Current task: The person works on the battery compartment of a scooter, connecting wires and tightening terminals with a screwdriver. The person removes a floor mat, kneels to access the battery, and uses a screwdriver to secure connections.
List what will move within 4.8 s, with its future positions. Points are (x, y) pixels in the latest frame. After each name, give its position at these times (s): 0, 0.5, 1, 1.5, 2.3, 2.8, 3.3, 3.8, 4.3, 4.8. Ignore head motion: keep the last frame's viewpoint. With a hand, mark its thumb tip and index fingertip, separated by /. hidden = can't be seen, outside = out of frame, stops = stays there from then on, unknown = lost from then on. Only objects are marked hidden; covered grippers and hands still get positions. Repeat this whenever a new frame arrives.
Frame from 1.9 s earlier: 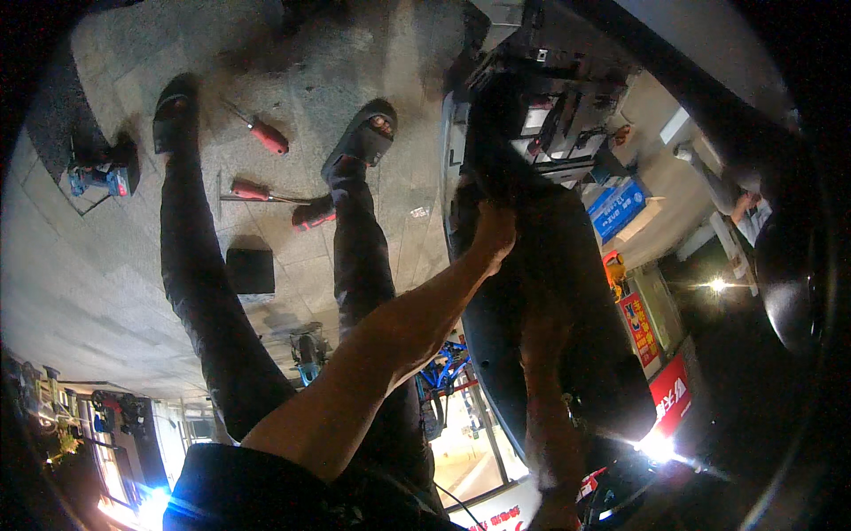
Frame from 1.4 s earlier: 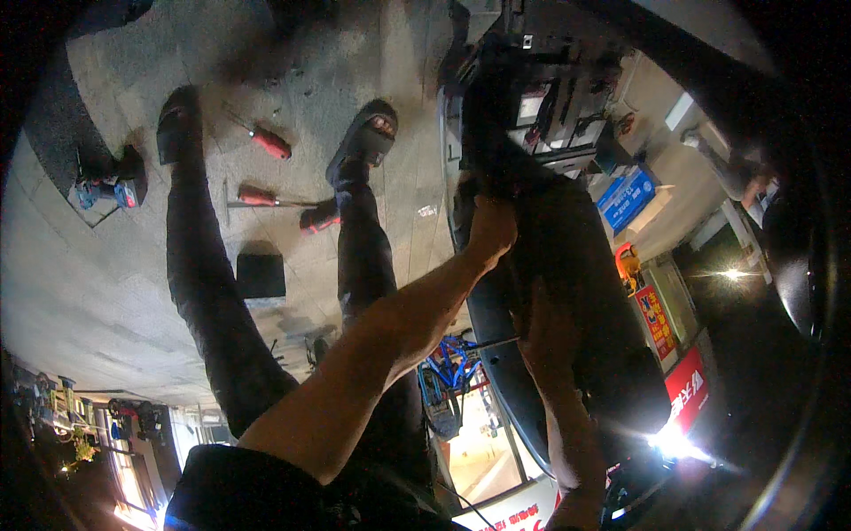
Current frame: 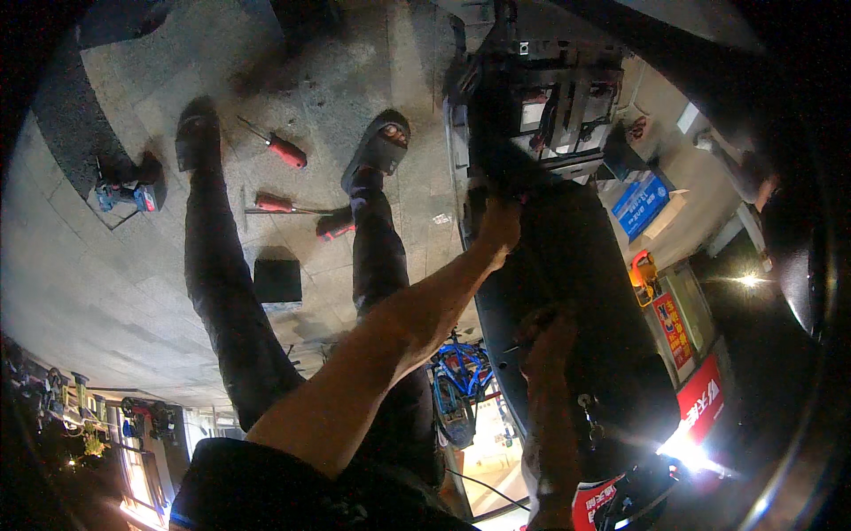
metal T-handle socket wrench: (535, 280) (536, 283) (611, 340) (626, 270) (598, 245) (600, 240) (609, 234) (601, 238) (607, 234) (596, 247)
left hand: (516, 212)/(516, 199) (511, 194)/(516, 202) (505, 246)/(499, 239) (568, 172)/(557, 181) (587, 182)/(583, 188) (586, 180)/(583, 185) (582, 167)/(583, 170) (582, 170)/(585, 178) (585, 164)/(588, 172) (556, 164)/(560, 175)
right hand: (533, 320)/(537, 316) (547, 323)/(553, 299) (619, 340)/(613, 331) (635, 261)/(624, 255) (612, 278)/(607, 267) (618, 272)/(612, 261) (631, 265)/(639, 242) (621, 266)/(615, 254) (634, 253)/(630, 241) (643, 278)/(645, 253)

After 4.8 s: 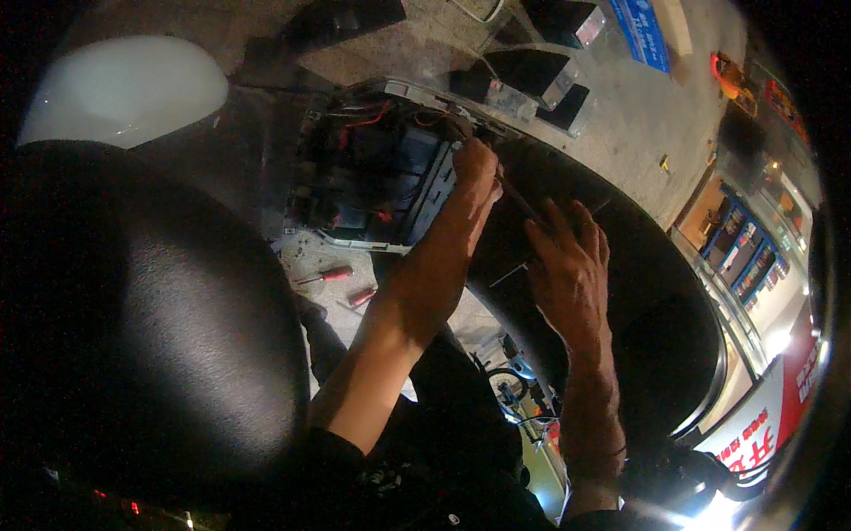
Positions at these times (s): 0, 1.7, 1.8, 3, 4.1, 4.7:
metal T-handle socket wrench: (529, 214) (550, 187) (552, 191) (547, 196) (556, 195) (555, 203)
left hand: (471, 141)/(481, 147) (484, 120)/(503, 133) (486, 122)/(504, 135) (510, 153)/(498, 151) (514, 141)/(506, 145) (489, 135)/(507, 142)
right hand: (549, 250)/(535, 220) (574, 212)/(574, 174) (575, 216)/(574, 181) (563, 214)/(573, 205) (582, 195)/(588, 191) (570, 223)/(576, 219)

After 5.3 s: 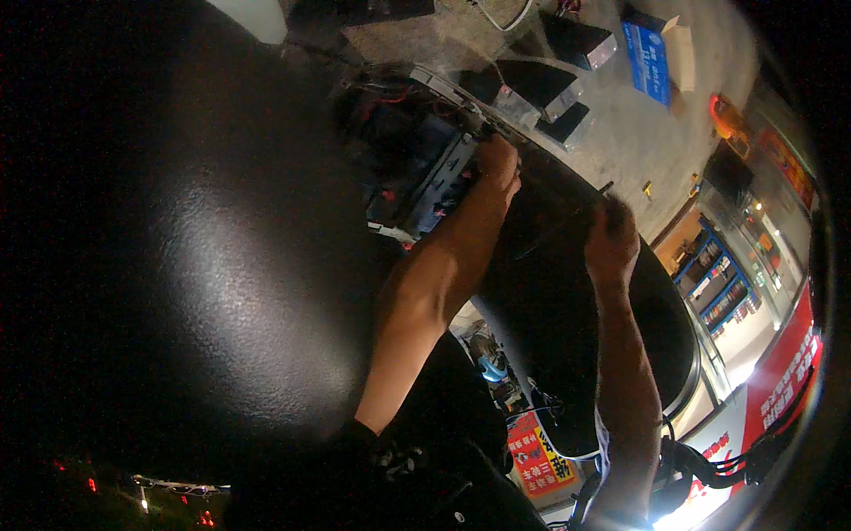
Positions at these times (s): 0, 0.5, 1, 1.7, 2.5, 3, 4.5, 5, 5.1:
metal T-handle socket wrench: (551, 200) (557, 214) (554, 216) (553, 220) (551, 214) (555, 207) (490, 79) (461, 110) (476, 115)
left hand: (508, 143)/(513, 155) (512, 149)/(518, 158) (518, 147)/(519, 153) (508, 149)/(516, 156) (501, 142)/(513, 155) (505, 150)/(515, 161) (436, 68)/(452, 77) (438, 88)/(440, 99) (445, 90)/(448, 102)
right hand: (579, 223)/(592, 214) (586, 228)/(600, 215) (580, 226)/(595, 217) (576, 223)/(571, 240) (570, 235)/(583, 218) (578, 213)/(572, 238) (539, 78)/(536, 72) (496, 132)/(494, 114) (498, 120)/(497, 113)

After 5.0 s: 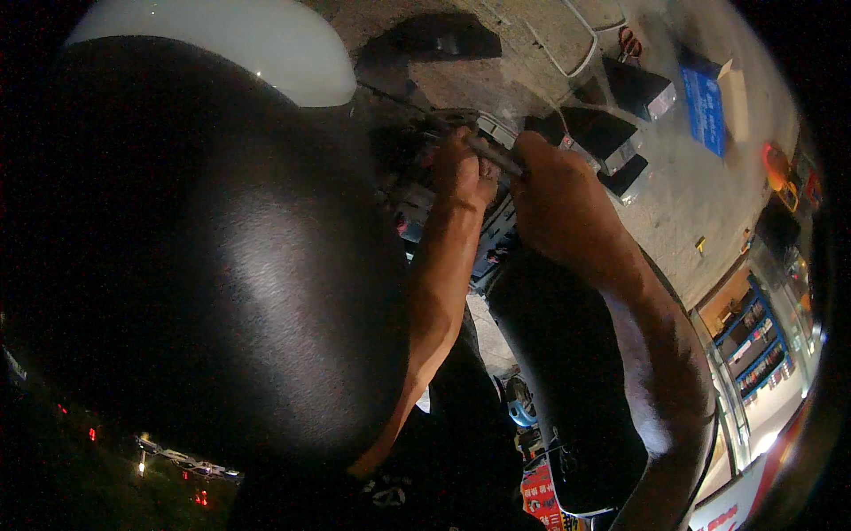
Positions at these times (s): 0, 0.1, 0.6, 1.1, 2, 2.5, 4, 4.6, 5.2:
metal T-handle socket wrench: (495, 157) (510, 160) (522, 157) (524, 165) (494, 196) (496, 214) (508, 195) (501, 183) (509, 186)
left hand: (476, 130)/(477, 141) (483, 131)/(486, 144) (483, 131)/(487, 137) (480, 130)/(483, 141) (473, 140)/(480, 149) (481, 152)/(479, 160) (471, 134)/(475, 145) (474, 133)/(480, 145) (468, 131)/(477, 135)
right hand: (523, 186)/(521, 166) (525, 172)/(526, 163) (594, 191)/(560, 141) (551, 185)/(540, 174) (514, 228)/(513, 205) (562, 237)/(548, 192) (512, 199)/(525, 193) (510, 197)/(508, 194) (550, 227)/(546, 204)

